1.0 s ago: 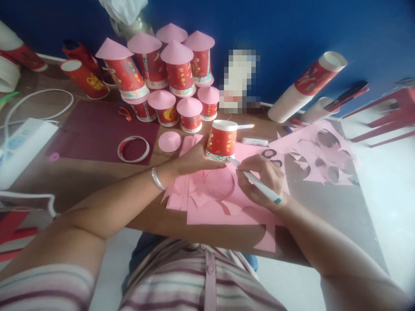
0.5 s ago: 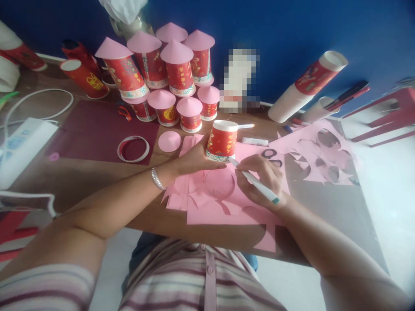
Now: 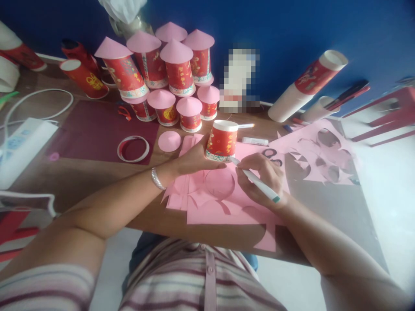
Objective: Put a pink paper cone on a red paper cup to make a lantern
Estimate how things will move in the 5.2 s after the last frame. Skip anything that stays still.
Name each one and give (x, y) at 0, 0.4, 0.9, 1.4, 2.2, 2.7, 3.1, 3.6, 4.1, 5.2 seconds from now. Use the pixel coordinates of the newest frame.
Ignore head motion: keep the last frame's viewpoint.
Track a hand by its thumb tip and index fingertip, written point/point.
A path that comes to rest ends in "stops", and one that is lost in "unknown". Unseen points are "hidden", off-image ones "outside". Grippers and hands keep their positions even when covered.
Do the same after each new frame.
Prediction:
white marker with green end: (255, 181) (254, 180) (254, 180) (253, 181) (256, 178) (256, 177) (255, 177) (254, 178) (253, 180) (256, 162)
left hand: (232, 166)/(230, 139) (232, 166)/(230, 139) (231, 165)/(227, 140) (232, 167)/(227, 142) (232, 166)/(229, 140) (231, 165)/(231, 139) (231, 165)/(231, 137) (231, 165)/(231, 138) (231, 166)/(232, 136) (224, 159)/(228, 137)
right hand: (241, 167)/(240, 170) (241, 167)/(240, 171) (240, 167)/(239, 171) (239, 168)/(237, 171) (242, 164)/(240, 167) (242, 164)/(241, 167) (243, 164)/(242, 169) (242, 166)/(240, 169) (241, 167)/(239, 171) (247, 156)/(244, 155)

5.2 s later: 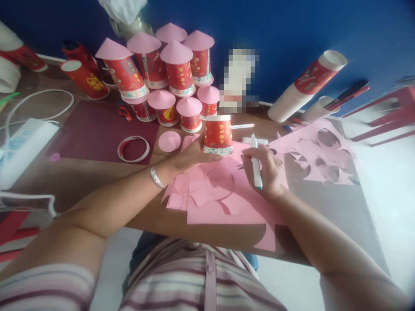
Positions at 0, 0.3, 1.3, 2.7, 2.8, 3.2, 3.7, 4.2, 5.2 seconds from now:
red paper cup with green-patterned rim: (218, 135) (220, 137) (227, 140) (220, 140) stops
white marker with green end: (255, 162) (253, 161) (248, 167) (251, 184) (251, 183) (254, 182) stops
left hand: (224, 159)/(227, 137) (224, 160)/(230, 141) (228, 161)/(234, 138) (227, 163)/(230, 146) (227, 163)/(230, 145) (228, 163)/(230, 146) (229, 165)/(232, 147) (231, 165)/(233, 145) (233, 164)/(232, 150)
right hand: (246, 156)/(243, 155) (241, 158)/(240, 153) (243, 162)/(233, 164) (236, 172)/(236, 173) (237, 171)/(236, 173) (239, 168)/(238, 171) stops

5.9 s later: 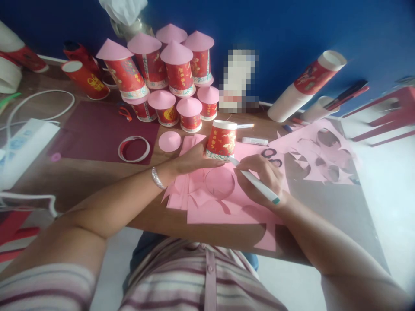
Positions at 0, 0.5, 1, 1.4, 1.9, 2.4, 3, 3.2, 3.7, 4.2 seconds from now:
white marker with green end: (255, 181) (253, 181) (253, 179) (255, 178) (255, 179) (254, 180) (258, 185) (257, 183) (254, 167) (252, 167)
left hand: (231, 164)/(230, 149) (232, 165)/(232, 148) (230, 166)/(231, 145) (230, 165)/(233, 147) (229, 164)/(229, 149) (230, 164)/(230, 149) (229, 163)/(231, 147) (227, 161)/(230, 146) (223, 158)/(233, 143) (225, 161)/(233, 134)
right hand: (240, 168)/(239, 170) (239, 168)/(238, 170) (239, 167)/(237, 169) (241, 165)/(239, 167) (241, 166)/(240, 168) (241, 167)/(239, 170) (240, 172)/(238, 174) (242, 169)/(239, 171) (243, 158)/(241, 157) (242, 159)/(239, 158)

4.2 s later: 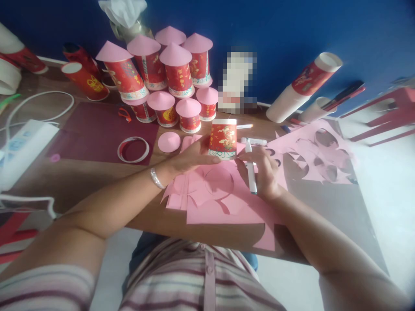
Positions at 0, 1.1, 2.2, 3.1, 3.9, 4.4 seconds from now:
white marker with green end: (250, 167) (250, 183) (249, 184) (250, 182) (247, 183) (255, 183)
right hand: (240, 160)/(238, 158) (235, 170)/(235, 170) (234, 170)/(233, 170) (236, 169)/(235, 170) (235, 171)/(233, 172) (240, 168)/(236, 170)

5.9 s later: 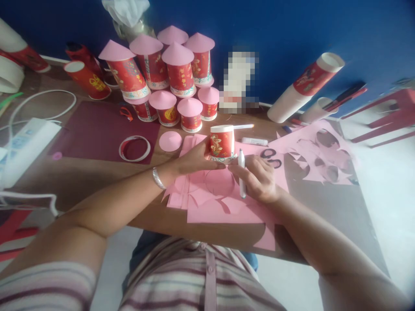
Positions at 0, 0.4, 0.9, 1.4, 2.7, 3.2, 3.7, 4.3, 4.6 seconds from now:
white marker with green end: (242, 174) (254, 188) (249, 185) (249, 186) (249, 185) (250, 184) stops
right hand: (238, 169)/(229, 168) (235, 176)/(232, 166) (235, 172)/(234, 174) (235, 173)/(236, 176) (234, 173)/(233, 176) (236, 172)/(234, 174) stops

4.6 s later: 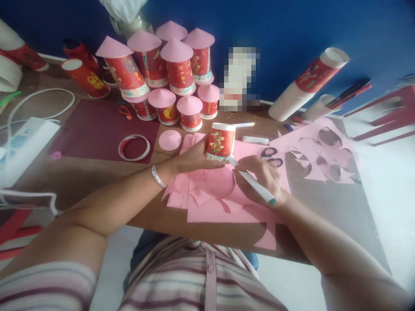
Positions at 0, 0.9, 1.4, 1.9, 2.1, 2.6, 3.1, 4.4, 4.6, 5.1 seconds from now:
right hand: (238, 169)/(236, 171) (240, 169)/(237, 171) (237, 170)/(236, 173) (237, 170)/(235, 173) (236, 170)/(234, 173) (238, 169)/(236, 170) (240, 168)/(238, 171) (237, 174)/(234, 178) (236, 174)/(233, 179) (238, 171)/(236, 175)

